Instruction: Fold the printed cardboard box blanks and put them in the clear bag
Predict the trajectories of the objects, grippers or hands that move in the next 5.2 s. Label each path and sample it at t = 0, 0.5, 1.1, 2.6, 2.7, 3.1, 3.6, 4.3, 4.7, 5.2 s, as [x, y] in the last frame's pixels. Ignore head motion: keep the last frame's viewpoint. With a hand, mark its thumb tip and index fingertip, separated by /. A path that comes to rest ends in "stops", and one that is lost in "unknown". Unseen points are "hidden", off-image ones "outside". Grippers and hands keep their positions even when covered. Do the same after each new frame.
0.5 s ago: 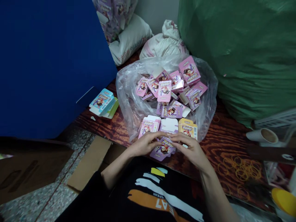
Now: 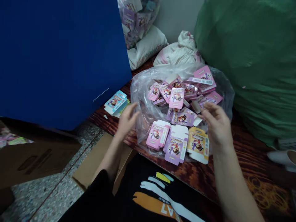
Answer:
purple printed box blank: [201, 81] [198, 95] stops
stack of blue box blanks: [116, 102] [119, 101] [180, 126] [159, 123] [166, 136] [164, 142] [191, 155] [180, 141] [182, 143] [181, 143]
left hand: [139, 111]/[138, 103] [123, 110]/[112, 91] [165, 133]/[160, 120] [154, 111]/[157, 116] [168, 121]/[166, 123] [167, 142]/[169, 131] [181, 159]/[194, 163] [168, 143]/[179, 140] [164, 146]/[181, 143] [175, 156]/[182, 140]
right hand: [202, 109]/[205, 104] [176, 127]/[174, 125] [185, 130]/[189, 125] [193, 160]/[192, 166] [202, 160]/[200, 165] [255, 177]/[252, 181] [210, 150]/[192, 141] [183, 140]/[187, 133] [187, 143]/[197, 133] [183, 136]/[186, 135]

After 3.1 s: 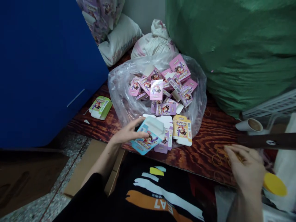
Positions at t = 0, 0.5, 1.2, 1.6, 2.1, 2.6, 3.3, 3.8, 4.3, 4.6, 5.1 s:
stack of blue box blanks: [148, 136] [173, 141] [165, 130] [167, 132] [166, 132] [167, 125] stops
blue printed box blank: hidden hidden hidden hidden [167, 131] [164, 138] [166, 133] [165, 138] [162, 140] [162, 144] [161, 146]
left hand: [150, 135]/[152, 123] [165, 148]/[176, 149] [155, 135]/[164, 130] [152, 139]/[167, 132] [163, 145]/[167, 129] [164, 147]/[176, 136] [165, 126]/[167, 129] [165, 141]/[163, 129] [162, 140]/[160, 125] [161, 143]/[163, 126] [162, 143]/[163, 125]
right hand: [226, 147]/[225, 151] [188, 133]/[175, 128] [167, 129]/[171, 122] [171, 131]/[179, 120] [167, 125]/[170, 123] [168, 131]/[171, 134] [175, 125]/[171, 124] [172, 128]/[174, 126] [167, 133]/[169, 133] [165, 134]/[168, 132] [169, 135]/[168, 137]

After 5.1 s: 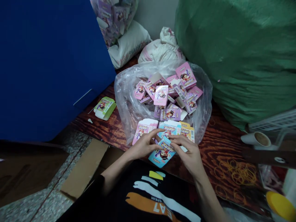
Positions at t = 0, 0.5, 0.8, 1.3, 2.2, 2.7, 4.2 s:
blue printed box blank: [162, 152] [163, 160] [163, 159] [165, 153] [163, 154] [163, 154] [172, 77]
left hand: [163, 150]/[165, 131] [166, 158]/[173, 143] [165, 155]/[170, 137] [167, 151]/[169, 137] [165, 144]/[169, 133] [165, 144]/[167, 133] [167, 160]/[177, 149]
right hand: [172, 142]/[170, 144] [171, 150]/[172, 152] [170, 145]/[170, 144] [170, 144]/[169, 142] [168, 137]/[170, 138] [169, 139]/[167, 142] [168, 140]/[170, 143]

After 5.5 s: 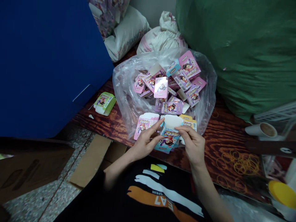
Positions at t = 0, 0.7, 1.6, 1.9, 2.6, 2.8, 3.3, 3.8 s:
blue printed box blank: [168, 137] [165, 142] [162, 144] [162, 143] [160, 149] [162, 143] [162, 142] [160, 140]
left hand: [164, 137]/[164, 119] [163, 138]/[163, 124] [163, 138]/[173, 132] [164, 136]/[173, 128] [164, 140]/[171, 129] [162, 131]/[168, 123] [160, 131]/[169, 123] [158, 127]/[165, 120]
right hand: [179, 129]/[174, 129] [170, 131]/[173, 130] [172, 138]/[169, 134] [172, 132]/[169, 132] [170, 139]/[170, 137] [168, 130]/[169, 131] [169, 130]/[168, 129] [167, 130]/[163, 128]

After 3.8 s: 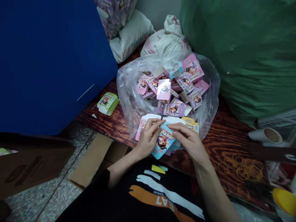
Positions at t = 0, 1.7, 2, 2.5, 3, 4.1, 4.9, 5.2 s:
stack of blue box blanks: [173, 133] [173, 133] [173, 133] [173, 133] [173, 133] [173, 133] [177, 132] [176, 127]
blue printed box blank: [177, 70] [177, 70] [177, 70] [165, 87] [161, 87] stops
blue printed box blank: [163, 141] [163, 86] [166, 56] [162, 59] hidden hidden hidden hidden
blue printed box blank: hidden hidden hidden hidden [169, 140] [170, 144] [174, 128] [173, 129]
open clear plastic bag: [168, 96] [174, 71] [173, 86] [171, 87] [170, 89] [168, 93] stops
left hand: [160, 128]/[167, 122] outside [155, 23]/[160, 13] [151, 37]/[160, 17] [156, 27]/[153, 27] [163, 146]/[160, 139] [168, 129]/[171, 123] [167, 132]/[167, 122]
right hand: [169, 132]/[166, 129] [163, 104]/[154, 94] [159, 69]/[161, 53] [168, 96]/[159, 88] [163, 82]/[161, 70] [172, 142]/[174, 154] [186, 126]/[188, 133] [170, 127]/[173, 120]

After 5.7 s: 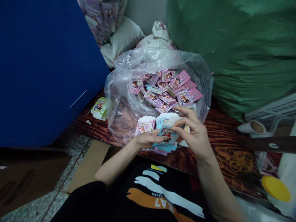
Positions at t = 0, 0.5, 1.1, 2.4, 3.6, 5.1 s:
blue printed box blank: [167, 133] [167, 138] [169, 137] [161, 148] [176, 81] [176, 81]
blue printed box blank: hidden hidden hidden [167, 125] [166, 132] [164, 136]
left hand: [166, 140]/[178, 137] [172, 138]/[175, 137] [165, 136]/[167, 119] [162, 142]/[166, 135] [159, 129]/[161, 125] [167, 139]/[166, 140]
right hand: [173, 125]/[176, 129] [179, 126]/[172, 125] [175, 127]/[177, 126] [167, 140]/[165, 140] [166, 128]/[169, 120] [179, 129]/[174, 126]

